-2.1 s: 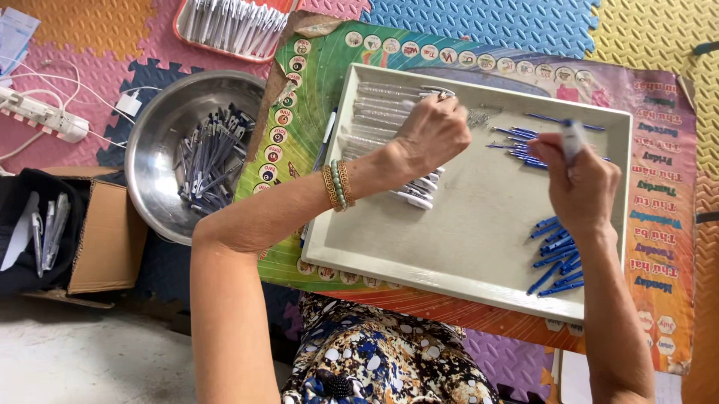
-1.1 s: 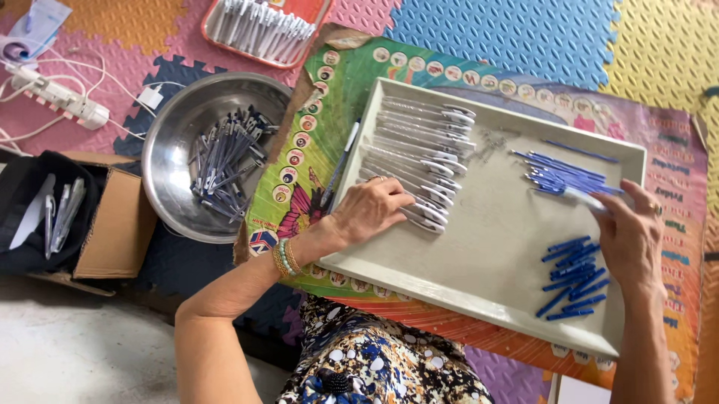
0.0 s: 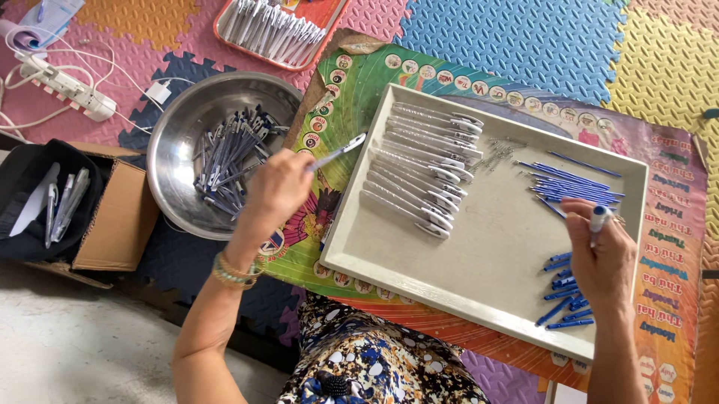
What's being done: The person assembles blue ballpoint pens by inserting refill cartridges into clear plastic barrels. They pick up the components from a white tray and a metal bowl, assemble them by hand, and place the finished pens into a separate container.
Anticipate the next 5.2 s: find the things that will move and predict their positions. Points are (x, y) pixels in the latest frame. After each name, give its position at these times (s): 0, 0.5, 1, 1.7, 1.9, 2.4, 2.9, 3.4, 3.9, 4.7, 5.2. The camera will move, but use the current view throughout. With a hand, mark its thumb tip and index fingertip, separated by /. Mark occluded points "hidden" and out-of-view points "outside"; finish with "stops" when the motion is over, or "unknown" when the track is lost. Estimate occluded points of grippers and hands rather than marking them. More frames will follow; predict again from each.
blue and white ballpoint pen: (598, 223) (513, 170) (518, 196) (543, 212) (544, 215) (545, 209) (459, 277) (520, 177) (630, 178) (552, 187) (538, 186)
clear ballpoint pen with white clip: (328, 157) (397, 174) (425, 227) (434, 210) (437, 210) (439, 208) (435, 202) (435, 230) (420, 241) (446, 190) (442, 144)
thin blue ink refill: hidden hidden hidden hidden hidden hidden hidden hidden hidden (487, 205) (491, 190)
left hand: (309, 174)/(311, 167) (363, 197)/(366, 186) (433, 226)/(440, 202) (445, 225)/(451, 191) (444, 227)/(449, 192) (448, 224)/(451, 191) (443, 212)/(445, 184) (442, 242)/(458, 206) (430, 246)/(462, 206) (452, 195)/(464, 193) (452, 157)/(455, 168)
right hand: (572, 214)/(563, 207) (474, 183)/(461, 150) (488, 190)/(467, 179) (457, 207)/(473, 200) (460, 208)/(473, 202) (467, 202)/(480, 199) (439, 221)/(437, 228) (469, 194)/(467, 194) (592, 188)/(575, 205) (514, 192)/(488, 187) (502, 198)/(492, 196)

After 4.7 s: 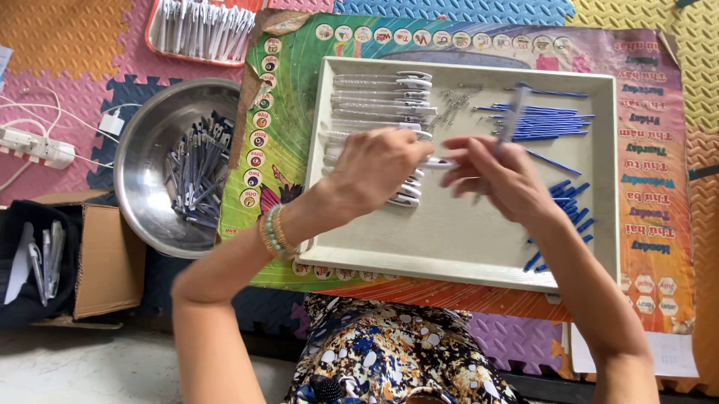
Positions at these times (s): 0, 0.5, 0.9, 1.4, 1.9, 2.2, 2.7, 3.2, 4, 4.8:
blue and white ballpoint pen: (508, 129) (498, 130) (518, 124) (518, 131) (568, 122) (574, 132) (541, 134) (582, 125) (632, 132) (590, 134)
clear ballpoint pen with white clip: (399, 160) (375, 115) (357, 142) (383, 142) (413, 131) (390, 137) hidden hidden hidden hidden
thin blue ink refill: (447, 164) (448, 148) (459, 142) (477, 135) (511, 138) (533, 140) hidden hidden hidden hidden
white rectangular tray: (463, 171) (463, 171) (463, 171) (463, 171) (463, 171) (463, 171) (463, 171) (463, 171) (482, 180) (446, 180)
left hand: (410, 163)/(422, 157) (395, 124)/(401, 135) (356, 140)/(361, 150) (423, 175)/(430, 135) (474, 139)/(453, 143) (450, 133)/(447, 110) (269, 185)/(264, 152) (304, 183)/(299, 147) (327, 178)/(332, 145) (309, 221)/(301, 179)
right hand: (469, 144)/(445, 145) (464, 152)/(454, 152) (492, 145)/(488, 142) (526, 143)/(516, 129) (545, 133)/(540, 135) (576, 140)/(569, 118) (549, 142)/(542, 128) (595, 142)/(584, 116) (637, 145)/(642, 126) (598, 143)/(605, 124)

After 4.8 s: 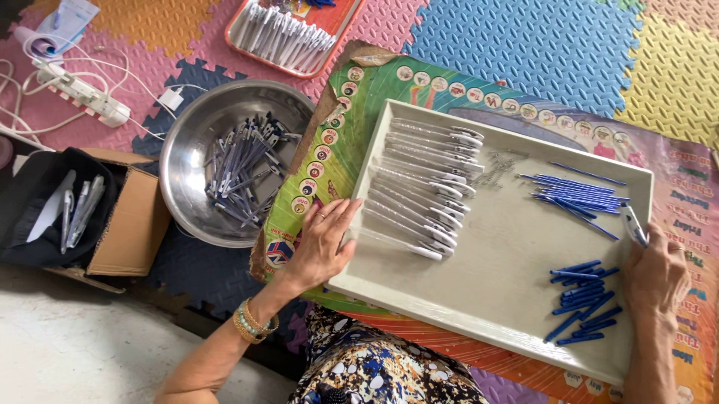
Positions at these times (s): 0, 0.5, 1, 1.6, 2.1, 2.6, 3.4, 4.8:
blue and white ballpoint pen: (635, 227) (647, 223) (662, 223) (642, 231) (630, 253) (533, 251) (593, 234) (570, 273)
white rectangular tray: (492, 236) (498, 237) (517, 235) (504, 238) stops
clear ballpoint pen with white clip: hidden hidden (340, 222) (332, 193) (466, 231) (479, 184) (473, 212) (467, 217)
left hand: (352, 240)/(357, 200) (349, 302)/(350, 233) (313, 256)/(319, 229) (322, 213)/(331, 200) (445, 237)/(461, 226) (465, 215)/(470, 181) (474, 224)/(487, 187) (471, 231)/(482, 199)
right hand: (642, 238)/(651, 222) (646, 239)/(657, 222) (661, 234)/(671, 218) (656, 244)/(661, 228) (578, 243)/(564, 223) (526, 232)/(521, 214) (503, 209)/(518, 204) (494, 222)/(498, 227)

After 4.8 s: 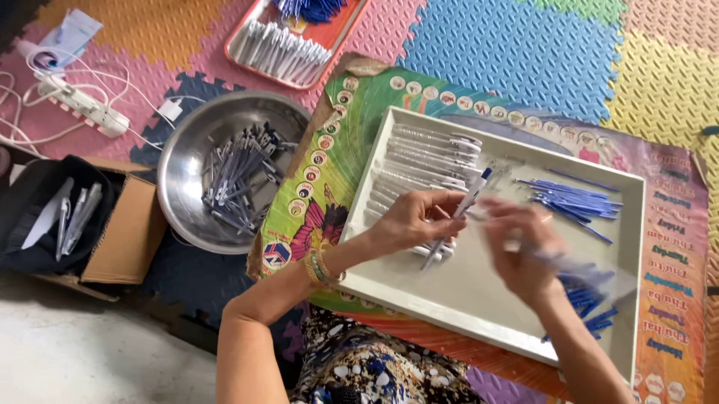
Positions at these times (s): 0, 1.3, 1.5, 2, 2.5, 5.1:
blue and white ballpoint pen: (556, 265) (624, 241) (655, 259) (708, 200) (660, 192) hidden
clear ballpoint pen with white clip: (457, 215) (435, 242) (454, 234) (450, 202) (431, 187) (417, 203)
thin blue ink refill: hidden (496, 189) (507, 203) (611, 192) (570, 187) hidden
left hand: (462, 228)/(471, 198) (446, 246)/(474, 204) (456, 252)/(488, 211) (456, 214)/(490, 197) (449, 190)/(456, 188) (258, 188)/(239, 185)
right hand: (482, 218)/(487, 223) (599, 258)/(599, 270) (612, 246)/(619, 273) (658, 177)/(641, 191) (619, 176)/(603, 181) unknown

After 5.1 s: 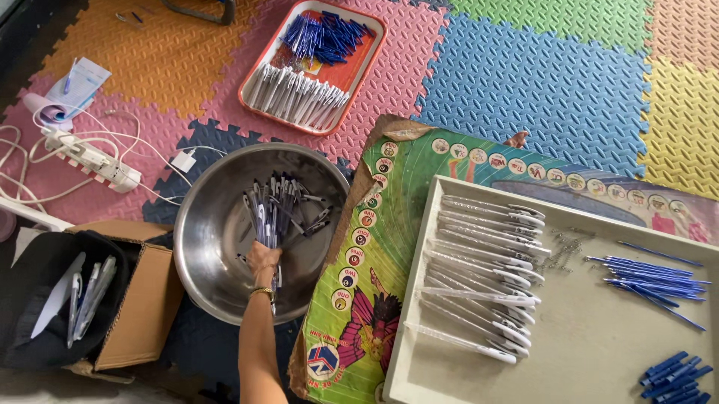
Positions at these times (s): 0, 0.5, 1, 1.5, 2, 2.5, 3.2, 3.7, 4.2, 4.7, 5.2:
blue and white ballpoint pen: hidden hidden outside outside outside outside outside outside (713, 380) (713, 396) outside
bunch of blue and white pens: (267, 230) (245, 246) (329, 281) (370, 286) (373, 290) (389, 294) stops
clear ballpoint pen with white clip: hidden hidden hidden hidden hidden (358, 233) (348, 235) (360, 240) (527, 342) (543, 345) (545, 344)
left hand: (280, 245)/(260, 243) (260, 247)/(241, 239) (343, 286)/(338, 269) (380, 288)/(363, 250) (384, 296)/(363, 241) (372, 260)/(358, 244) (342, 244)/(342, 239) (366, 267)/(369, 239) (533, 363)/(543, 320) (552, 365)/(555, 325) (559, 366)/(558, 325)

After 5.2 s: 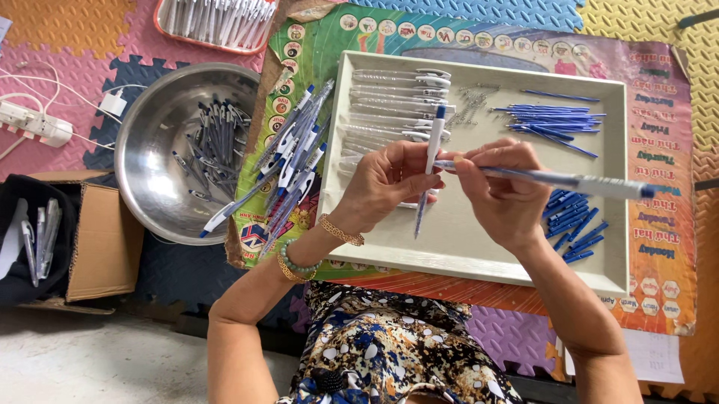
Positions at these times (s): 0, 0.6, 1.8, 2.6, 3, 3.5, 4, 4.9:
blue and white ballpoint pen: (550, 178) (543, 139) (632, 171) (530, 130) (556, 126) (601, 135) (568, 133) (617, 166)
clear ballpoint pen with white clip: (429, 168) (434, 185) (417, 178) (381, 130) (385, 154) (420, 113) (392, 149) (389, 147)
thin blue ink refill: hidden hidden hidden (463, 147) (482, 147) (543, 149) (547, 150) (555, 153)
left hand: (439, 181)/(441, 151) (436, 199)/(450, 160) (411, 180)/(447, 157) (392, 130)/(403, 135) (380, 154)/(398, 145) (442, 106)/(434, 112) (394, 151)/(401, 144) (293, 133)/(289, 125)
right hand: (454, 164)/(471, 161) (496, 135)/(479, 139) (586, 173)/(578, 173) (492, 148)/(483, 145) (522, 149)/(512, 146) (584, 150)/(577, 142) (568, 142)/(572, 152) (570, 163)/(571, 180)

